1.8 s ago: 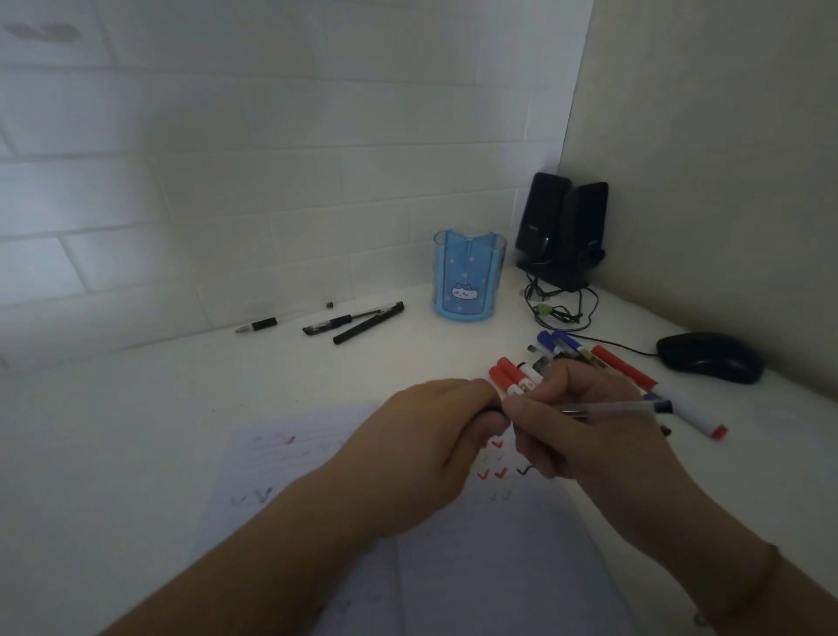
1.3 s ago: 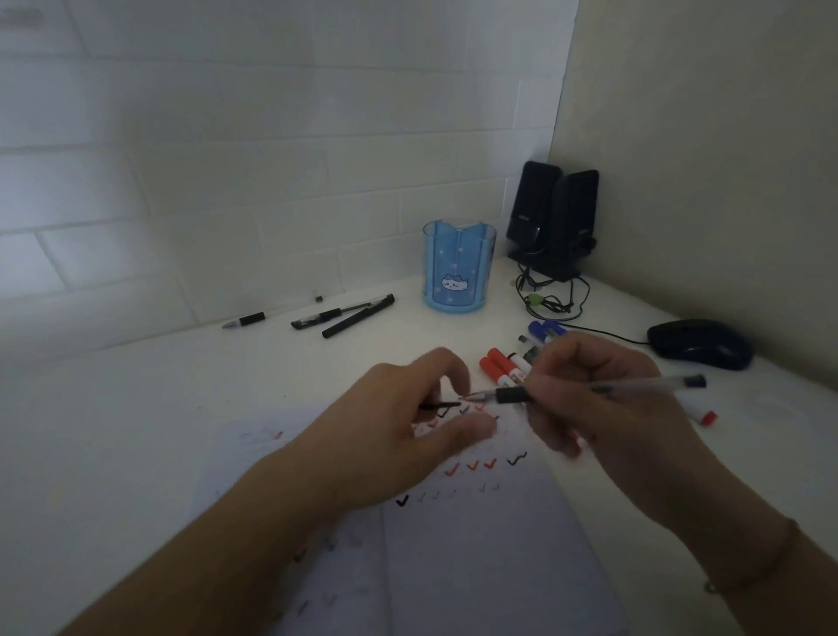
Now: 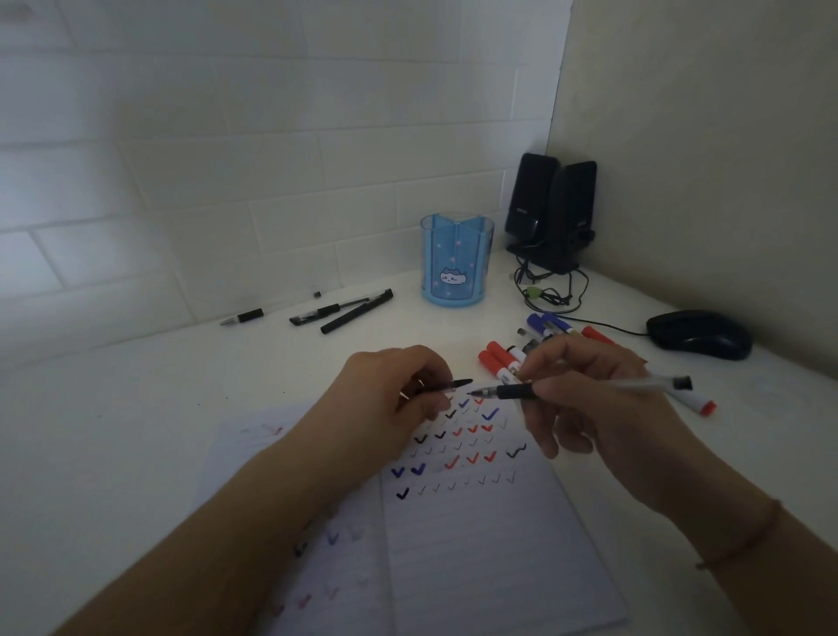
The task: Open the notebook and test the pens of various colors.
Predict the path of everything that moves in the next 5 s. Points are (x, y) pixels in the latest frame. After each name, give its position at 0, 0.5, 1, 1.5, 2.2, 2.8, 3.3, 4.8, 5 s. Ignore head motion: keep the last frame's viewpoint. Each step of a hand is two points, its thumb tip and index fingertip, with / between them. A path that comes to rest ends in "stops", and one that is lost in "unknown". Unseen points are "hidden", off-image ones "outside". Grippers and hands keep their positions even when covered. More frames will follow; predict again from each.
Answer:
clear gel pen with black grip: (583, 387) (558, 390) (547, 357) (568, 365) (557, 369) hidden hidden hidden hidden
solid black pen: (357, 311) (357, 311) (357, 311) (357, 311) (336, 317) (537, 381) (535, 397) (510, 406) (498, 383)
left hand: (450, 394)/(456, 383) (463, 397)/(469, 393) (486, 404)/(486, 384) (351, 349)/(341, 329) (338, 334)/(330, 324) (507, 396)/(506, 330) (511, 406)/(462, 423) (486, 414)/(487, 406) (472, 392)/(477, 386)
right hand: (528, 383)/(520, 382) (503, 395)/(509, 397) (511, 379)/(500, 368) (566, 371)/(584, 359) (561, 350)/(570, 346) (503, 385)/(513, 382) (513, 400)/(522, 406) (505, 402)/(499, 401) (529, 381)/(517, 363)

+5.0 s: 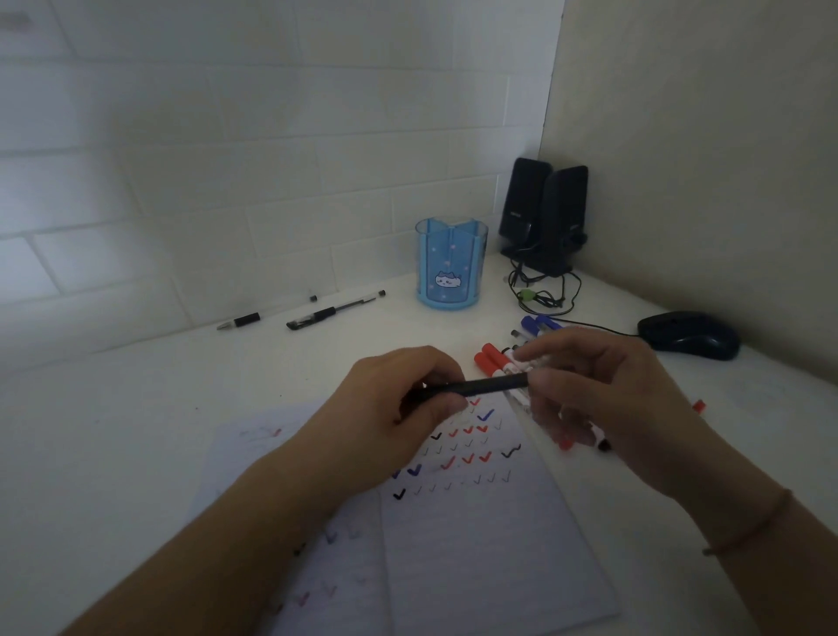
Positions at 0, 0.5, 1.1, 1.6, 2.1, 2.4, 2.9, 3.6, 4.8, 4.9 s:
solid black pen: (491, 384) (480, 381) (542, 365) outside hidden hidden hidden hidden hidden hidden
black gel pen with printed barrel: (335, 309) (335, 309) (335, 309) (335, 309) (335, 309) (335, 309) (335, 309) (331, 308) (494, 432) (504, 426)
left hand: (466, 393)/(471, 387) (448, 384)/(458, 370) (483, 421)/(467, 347) outside outside outside (569, 407)/(561, 374) (355, 382)/(354, 360) (451, 448)/(453, 439) (442, 447)/(449, 415)
right hand: (522, 382)/(510, 364) (526, 383)/(511, 370) (586, 325)/(583, 326) outside outside outside (737, 430)/(740, 426) (363, 318)/(345, 288) (458, 440)/(481, 441) (476, 435)/(477, 422)

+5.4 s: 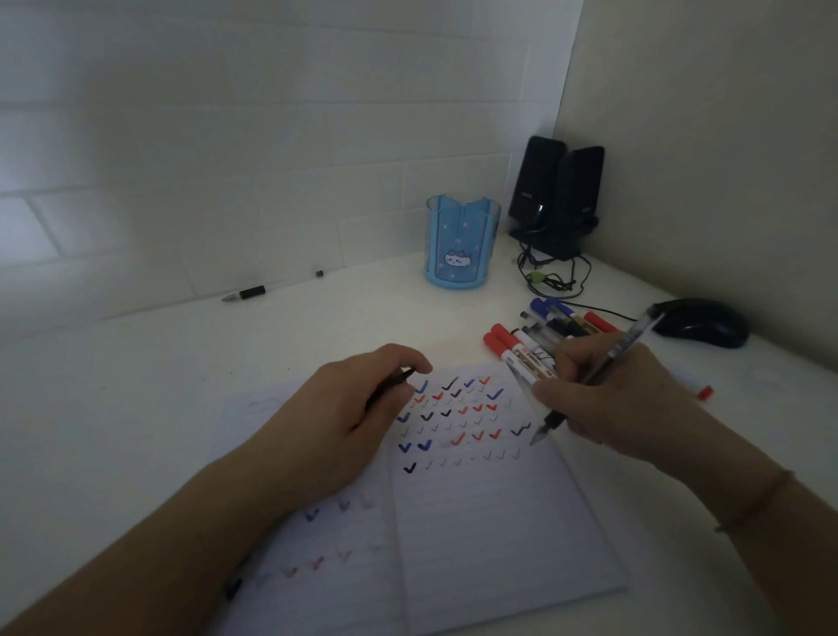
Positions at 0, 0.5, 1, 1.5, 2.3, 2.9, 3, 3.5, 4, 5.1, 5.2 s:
black gel pen with printed barrel: (596, 375) (608, 356) (546, 378) (512, 386) (574, 340) hidden hidden hidden hidden hidden hidden
capless translucent pen with black grip: (274, 286) (274, 286) (274, 286) (274, 286) (274, 286) (282, 296) (296, 296) (506, 425) (487, 429) (493, 401) (497, 362)
left hand: (408, 380)/(434, 370) (417, 387)/(430, 363) (426, 385)/(432, 373) (438, 405)/(438, 389) (305, 330)/(277, 305) (258, 283)/(255, 286) (290, 293)/(272, 299) (451, 420)/(453, 408) (410, 407)/(409, 376) (416, 413)/(409, 381) (412, 422)/(414, 376)
right hand: (532, 382)/(562, 401) (522, 364)/(554, 378) (529, 386)/(518, 371) (497, 391)/(496, 392) (551, 349)/(567, 341) (558, 325)/(568, 328) (553, 328)/(558, 328) (464, 441)/(455, 384) (445, 414)/(436, 435) (457, 457)/(445, 461) (484, 400)/(477, 417)

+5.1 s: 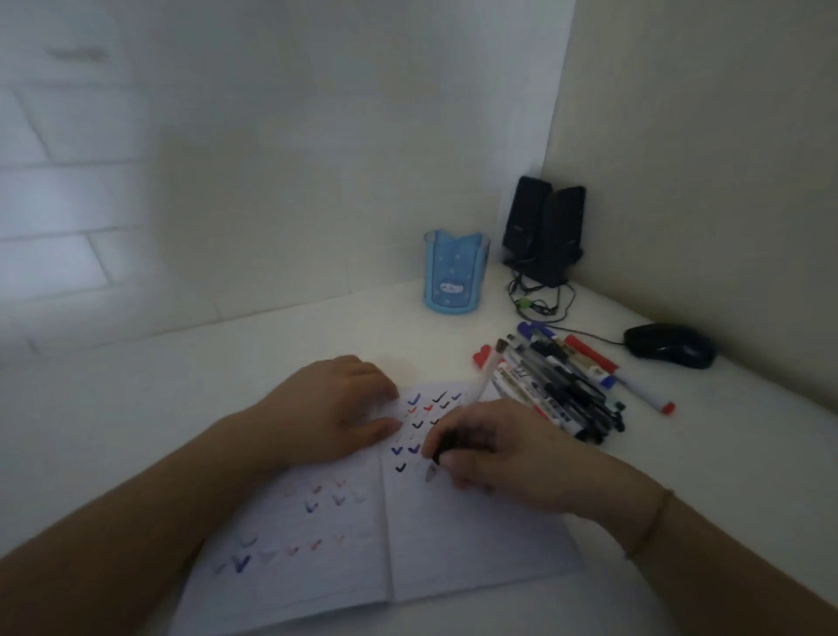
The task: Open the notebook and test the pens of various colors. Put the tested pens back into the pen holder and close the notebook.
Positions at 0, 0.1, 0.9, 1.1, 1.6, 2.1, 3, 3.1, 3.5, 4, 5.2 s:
capless translucent pen with black grip: (466, 409) (472, 377) (554, 606) (537, 599) outside hidden hidden hidden hidden hidden hidden
blue and white notebook: (386, 492) (386, 492) (386, 492) (386, 492) (386, 492) (386, 492) (386, 492) (386, 492) (384, 481) (381, 440) (270, 353)
blue pen holder: (454, 273) (454, 273) (454, 273) (454, 273) (454, 273) (454, 273) (454, 273) (454, 273) (454, 273) (454, 273) (413, 356)
left hand: (404, 422)/(401, 395) (402, 430)/(405, 392) (624, 491)/(617, 495) (610, 463)/(602, 465) outside outside (422, 404)/(411, 371) (401, 401)/(386, 379) (282, 328)/(292, 341) (476, 576)/(504, 441) (330, 295)/(345, 301)
right hand: (437, 457)/(425, 459) (460, 409)/(455, 423) (644, 610)/(628, 522) (600, 582)/(601, 572) outside outside (504, 402)/(504, 392) (490, 399)/(500, 393) (481, 399)/(492, 403) (471, 408)/(450, 395) (433, 350)/(439, 347)

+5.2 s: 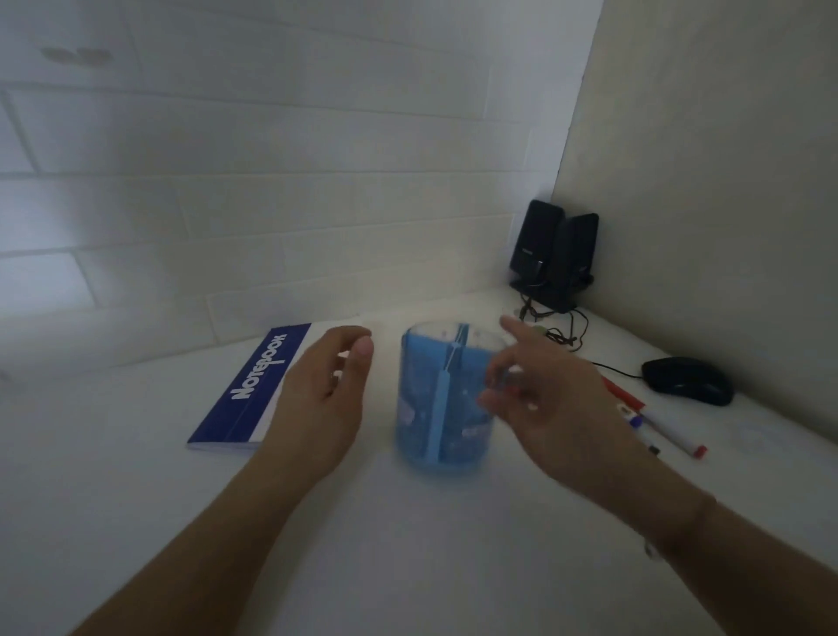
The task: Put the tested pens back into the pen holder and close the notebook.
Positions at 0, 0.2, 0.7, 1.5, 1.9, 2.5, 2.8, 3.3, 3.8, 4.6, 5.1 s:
blue pen holder: (448, 397) (445, 427) (449, 429) (483, 450) (485, 452) stops
red-capped whiteboard marker: hidden hidden (527, 402) (484, 374) stops
red-capped whiteboard marker: (537, 426) (537, 426) (537, 426) (537, 426) (534, 423) (577, 378) (509, 449) stops
half-red, half-white marker: (648, 414) (648, 414) (648, 414) (648, 414) (648, 414) (648, 414) (653, 409) (662, 399) (632, 362) (476, 384) (476, 384)
left hand: (365, 334)/(372, 334) (383, 358)/(407, 352) (392, 365)/(423, 353) (439, 384)/(451, 350) (477, 430)/(463, 357) (497, 445)/(463, 350) (487, 441)/(454, 346) (489, 448)/(453, 342) (484, 439)/(462, 352) (462, 405)/(454, 341) (455, 413)/(431, 324)
right hand: (474, 393)/(485, 393) (476, 465)/(475, 411) (510, 429)/(513, 398) (581, 368)/(573, 352) (524, 419)/(525, 365) (534, 414)/(623, 293) (615, 354)/(600, 319) (660, 397)/(665, 414) (709, 364)/(712, 291) (567, 409)/(540, 327) (574, 440)/(610, 439)

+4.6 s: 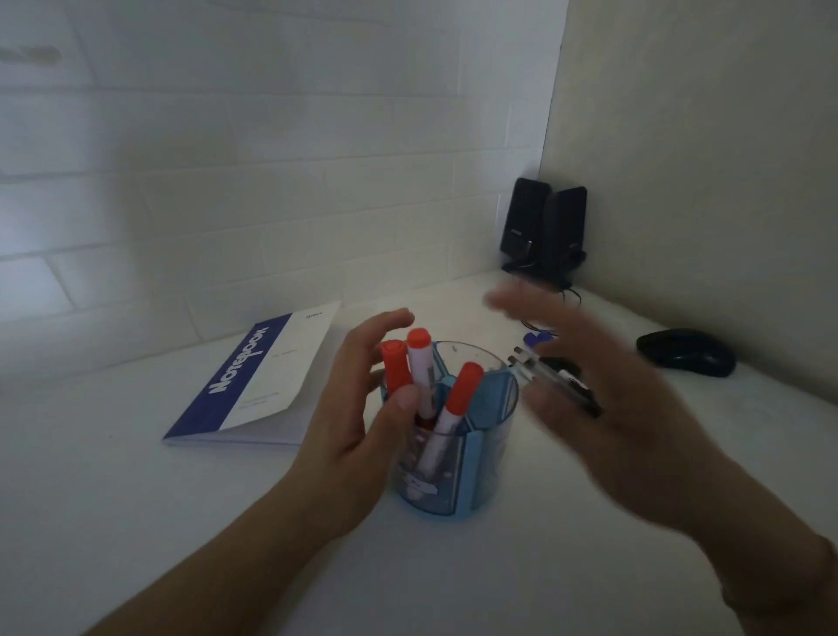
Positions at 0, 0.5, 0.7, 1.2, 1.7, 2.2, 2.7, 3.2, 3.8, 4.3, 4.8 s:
black-capped white marker: (571, 423) (571, 423) (560, 415) (610, 279) (507, 386) (389, 382) stops
blue marker with gold label: (589, 364) (589, 364) (589, 364) (596, 365) (600, 365) (602, 365) (610, 356) (567, 344) (422, 415) stops
blue and white marker: (558, 356) (558, 356) (558, 356) (558, 356) (558, 356) (558, 356) (558, 356) (558, 356) (558, 356) (636, 346) (521, 377)
left hand: (417, 381)/(414, 317) (412, 390)/(387, 300) (428, 404)/(397, 306) (414, 384)/(404, 307) (409, 383)/(404, 308) (384, 383)/(391, 309) (426, 397)/(397, 314) (422, 399)/(406, 317) (407, 393)/(403, 319) (432, 402)/(400, 312) (438, 415)/(399, 315)
right hand: (521, 377)/(490, 292) (556, 416)/(593, 413) (541, 418)/(579, 418) (590, 320)/(628, 256) (581, 315)/(578, 275) (614, 375)/(631, 387) (634, 362)/(631, 359) (630, 301)/(661, 246) (603, 378)/(614, 407) (657, 307)/(676, 282) (501, 361)/(501, 351)

